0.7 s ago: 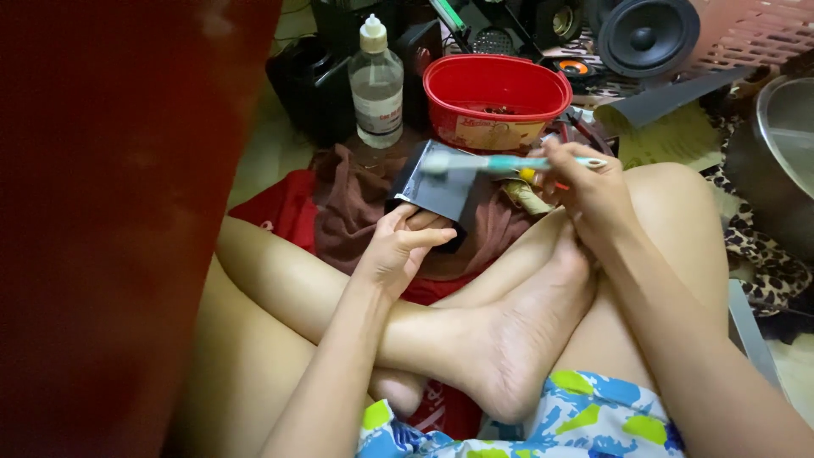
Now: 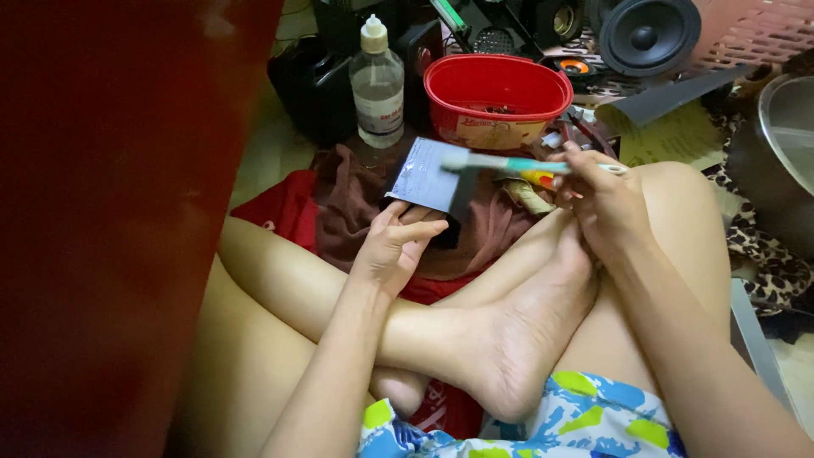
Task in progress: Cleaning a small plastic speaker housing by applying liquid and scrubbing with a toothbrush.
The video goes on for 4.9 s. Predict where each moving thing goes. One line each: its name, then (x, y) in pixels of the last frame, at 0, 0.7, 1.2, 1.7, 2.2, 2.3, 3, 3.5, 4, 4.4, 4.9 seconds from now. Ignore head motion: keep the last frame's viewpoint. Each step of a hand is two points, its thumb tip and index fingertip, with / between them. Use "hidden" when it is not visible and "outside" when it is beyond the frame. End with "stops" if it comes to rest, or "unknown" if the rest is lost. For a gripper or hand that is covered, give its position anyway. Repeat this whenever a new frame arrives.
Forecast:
white and teal toothbrush: (528, 165) (521, 181) (519, 188) (531, 185) (530, 170) (525, 185) (545, 165) (546, 167) (541, 180) (535, 162) (526, 155)
left hand: (443, 230)/(426, 188) (444, 230)/(427, 190) (444, 231)/(427, 190) (446, 231)/(428, 187) (445, 230)/(427, 187) (444, 231)/(426, 188) (446, 230)/(426, 186) (444, 229)/(424, 186) (429, 232)/(422, 189) (443, 235)/(427, 188) (469, 248)/(439, 196)
right hand: (570, 151)/(567, 164) (561, 155)/(554, 168) (555, 162)/(549, 174) (570, 161)/(566, 169) (574, 152)/(566, 167) (565, 157)/(560, 173) (589, 150)/(586, 168) (592, 151)/(588, 168) (591, 160)/(582, 172) (579, 148)/(564, 161) (570, 138)/(561, 149)

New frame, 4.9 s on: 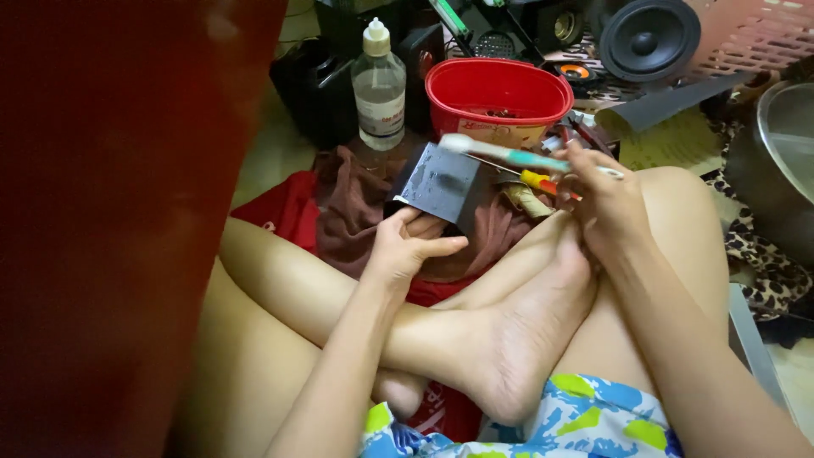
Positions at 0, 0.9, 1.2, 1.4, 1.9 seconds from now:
black plastic speaker housing: (436, 191) (429, 180) (421, 181) stops
white and teal toothbrush: (528, 159) (544, 123) (534, 150) (518, 172) (520, 162)
left hand: (471, 251)/(441, 199) (452, 186)/(441, 187) (459, 209)/(449, 208) (455, 210)/(440, 207) (451, 207)/(434, 203)
right hand: (571, 143)/(563, 154) (615, 125)/(587, 135) (584, 134)/(567, 142) (557, 152)/(548, 160) (563, 146)/(549, 155)

